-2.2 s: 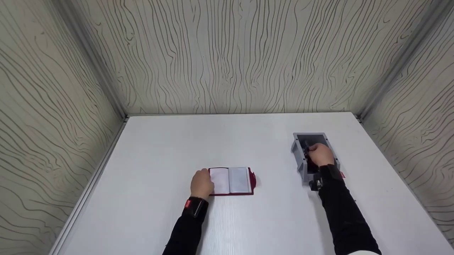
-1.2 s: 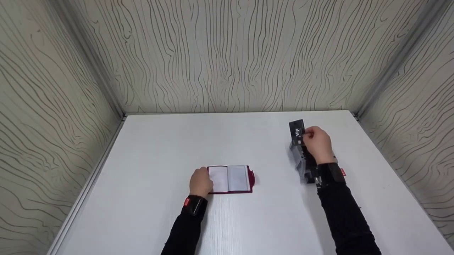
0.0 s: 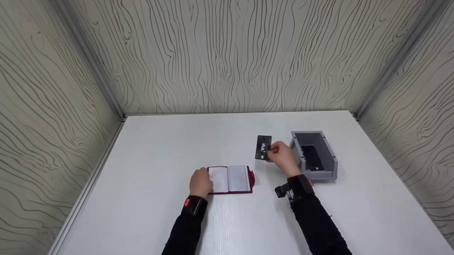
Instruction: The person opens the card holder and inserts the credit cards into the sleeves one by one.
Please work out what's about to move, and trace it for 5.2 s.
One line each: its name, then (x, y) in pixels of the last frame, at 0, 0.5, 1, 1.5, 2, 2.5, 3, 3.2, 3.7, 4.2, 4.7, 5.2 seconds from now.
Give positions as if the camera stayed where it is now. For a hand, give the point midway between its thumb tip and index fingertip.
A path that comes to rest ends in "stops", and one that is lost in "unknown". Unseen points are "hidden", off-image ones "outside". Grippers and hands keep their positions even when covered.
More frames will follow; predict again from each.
black VIP card: (263, 147) (249, 158) (238, 166) (233, 171) (231, 175) (231, 178) (231, 178) (230, 178) (226, 179) (221, 178) (219, 178) (217, 179)
right hand: (276, 157) (262, 167) (251, 174) (245, 179) (244, 182) (243, 184) (243, 183) (242, 183) (239, 184) (235, 184) (232, 184) (231, 184)

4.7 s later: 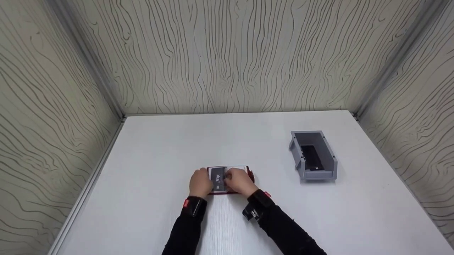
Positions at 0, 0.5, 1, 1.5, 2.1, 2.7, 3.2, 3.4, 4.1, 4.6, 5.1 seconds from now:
right hand: (232, 184) (231, 184) (239, 175) (246, 173) (247, 173) (245, 176) (242, 177) (238, 178) (232, 184) (227, 187) (228, 187)

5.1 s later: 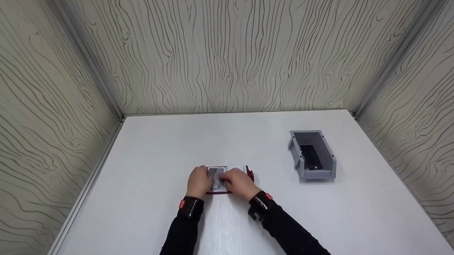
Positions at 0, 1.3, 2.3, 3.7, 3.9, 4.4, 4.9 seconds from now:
right hand: (227, 186) (229, 187) (264, 165) (314, 159) (315, 160) (314, 166) (312, 162)

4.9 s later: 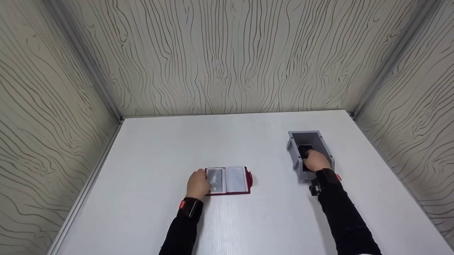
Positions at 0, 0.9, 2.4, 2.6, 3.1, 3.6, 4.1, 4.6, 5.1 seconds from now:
plain black card: (307, 156) (307, 155) (302, 153) (303, 153) (307, 143) (306, 135) (284, 140) (261, 152) (248, 159)
right hand: (310, 162) (311, 161) (310, 161) (312, 161) (319, 152) (319, 146) (297, 150) (274, 161) (261, 167)

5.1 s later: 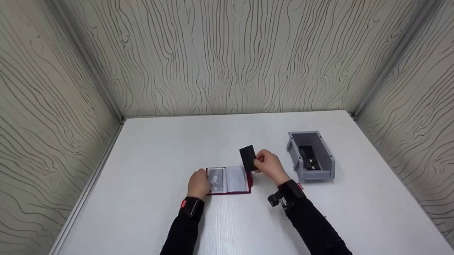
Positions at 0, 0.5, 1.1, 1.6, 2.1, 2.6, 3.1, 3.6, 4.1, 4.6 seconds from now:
plain black card: (249, 159) (238, 167) (233, 171) (231, 176) (230, 177) (225, 178) (220, 180) (218, 180) stops
right hand: (261, 167) (252, 175) (246, 179) (243, 183) (243, 183) (239, 185) (235, 186) (232, 186) (232, 186) (236, 181)

